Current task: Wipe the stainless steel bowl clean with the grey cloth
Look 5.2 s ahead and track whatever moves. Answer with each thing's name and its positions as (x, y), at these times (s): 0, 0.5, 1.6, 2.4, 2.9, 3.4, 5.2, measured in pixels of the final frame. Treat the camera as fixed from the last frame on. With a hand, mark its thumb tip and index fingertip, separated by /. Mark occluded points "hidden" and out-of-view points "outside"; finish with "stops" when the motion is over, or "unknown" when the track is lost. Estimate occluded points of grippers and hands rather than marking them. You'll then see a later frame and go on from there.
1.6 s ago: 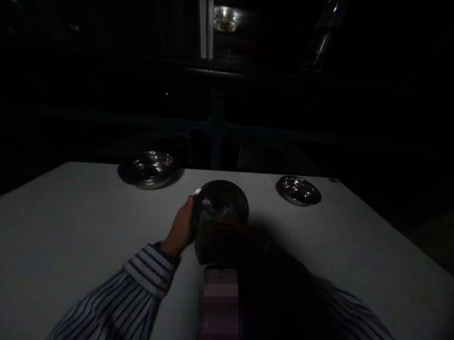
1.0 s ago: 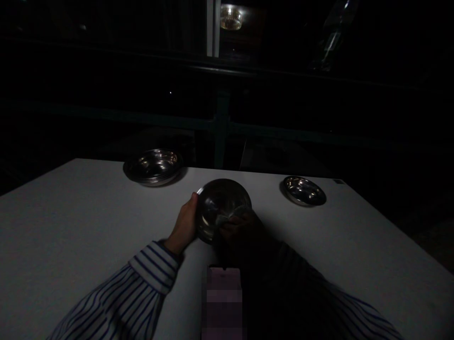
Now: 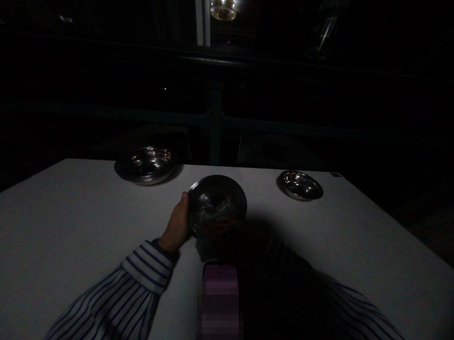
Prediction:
right hand: (206, 245)/(199, 233) (206, 236)/(201, 230) (207, 235)/(199, 225) unknown

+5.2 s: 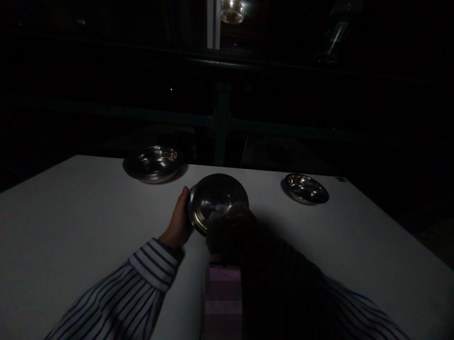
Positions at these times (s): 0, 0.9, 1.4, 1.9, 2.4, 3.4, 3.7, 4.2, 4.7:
small stainless steel bowl: (218, 205) (221, 207) (220, 209) (222, 215) (223, 214) (222, 228) (222, 225) (225, 218) (225, 214)
grey cloth: hidden hidden (243, 210) (246, 193) (241, 194) (233, 193) (226, 198) (230, 194) (213, 211)
left hand: (191, 186)/(209, 185) (195, 190)/(209, 197) (194, 191)/(209, 192) (199, 195)/(209, 194) (201, 196)/(208, 191) (202, 202)/(203, 214) (203, 203)/(208, 206) (206, 202)/(206, 203) (203, 205)/(206, 203)

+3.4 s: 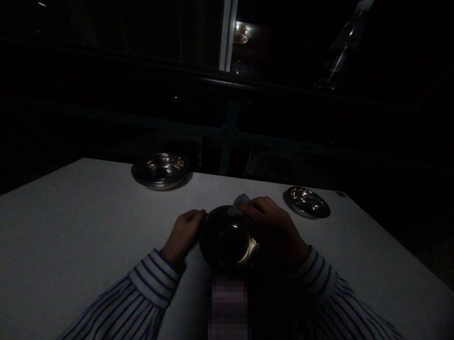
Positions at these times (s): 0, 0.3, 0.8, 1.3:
small stainless steel bowl: (228, 239) (229, 236) (231, 228) (231, 225)
grey cloth: (240, 205) (234, 209) (237, 205) (218, 221)
left hand: (209, 212)/(210, 224) (211, 213)/(214, 216) (213, 212)/(212, 212) (211, 215)/(212, 213)
right hand: (242, 217)/(236, 208) (237, 220)/(231, 212) (240, 213)/(236, 209) (228, 219)/(225, 215)

